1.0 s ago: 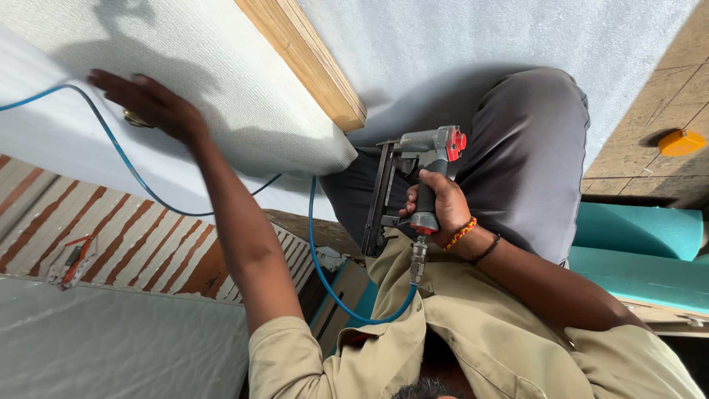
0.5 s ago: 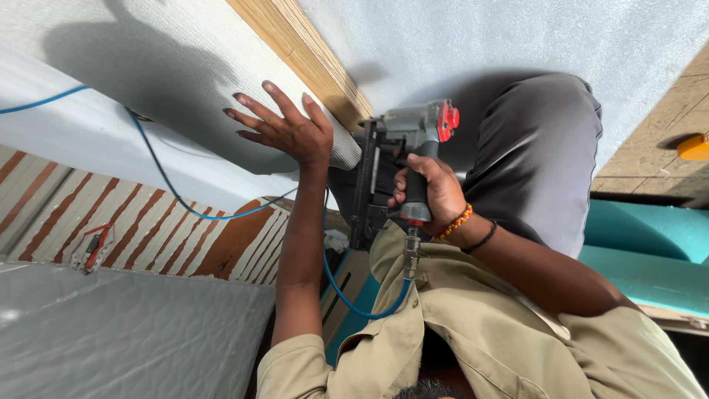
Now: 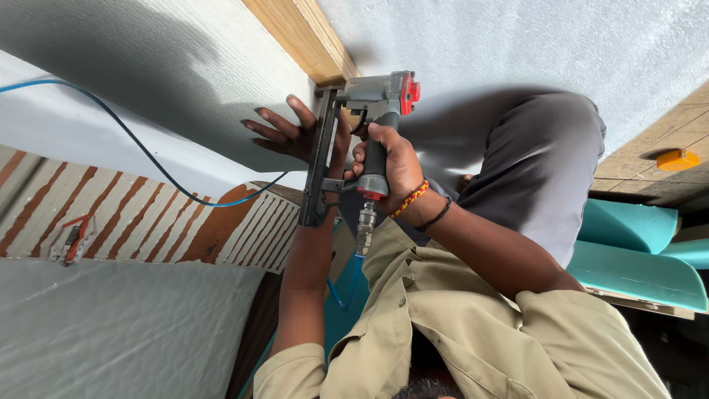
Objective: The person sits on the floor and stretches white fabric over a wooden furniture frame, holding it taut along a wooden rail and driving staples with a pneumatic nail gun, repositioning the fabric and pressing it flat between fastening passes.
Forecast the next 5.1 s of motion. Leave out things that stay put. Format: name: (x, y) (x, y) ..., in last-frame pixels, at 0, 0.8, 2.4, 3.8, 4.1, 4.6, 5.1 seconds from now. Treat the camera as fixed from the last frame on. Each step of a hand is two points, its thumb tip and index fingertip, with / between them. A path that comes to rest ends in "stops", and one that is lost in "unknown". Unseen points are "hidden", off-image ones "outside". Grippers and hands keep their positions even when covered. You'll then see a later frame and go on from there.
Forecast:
grey and red pneumatic staple gun: (366, 131) (410, 149) hidden hidden hidden hidden (524, 95)
white textured fabric: (188, 78) (222, 85) (257, 89) (227, 96) (218, 87) (226, 90) (216, 90)
blue air hose: (338, 301) (365, 311) hidden (472, 116) (472, 116) (472, 116) (413, 172)
left hand: (338, 107)/(290, 100) (339, 126)/(310, 124) (203, 40)/(156, 17) (303, 115)/(266, 94) (330, 118)/(299, 99) (333, 99)/(300, 90) (336, 99)/(301, 88)
right hand: (374, 124)/(364, 136) (420, 146)/(400, 149) unknown

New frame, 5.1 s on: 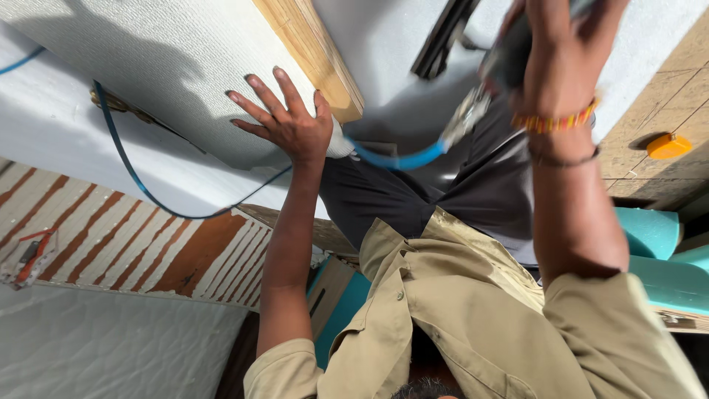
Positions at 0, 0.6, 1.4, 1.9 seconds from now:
grey and red pneumatic staple gun: (493, 39) (358, 111) (359, 110) (369, 117)
blue air hose: (393, 162) (327, 286) (335, 285) (349, 289)
left hand: (314, 91)/(276, 69) (318, 99)/(289, 84) (321, 98)/(280, 81) (337, 113)/(292, 102)
right hand: (534, 18)/(527, 27) (368, 109)/(352, 121) (369, 105)/(359, 121) (377, 115)/(361, 125)

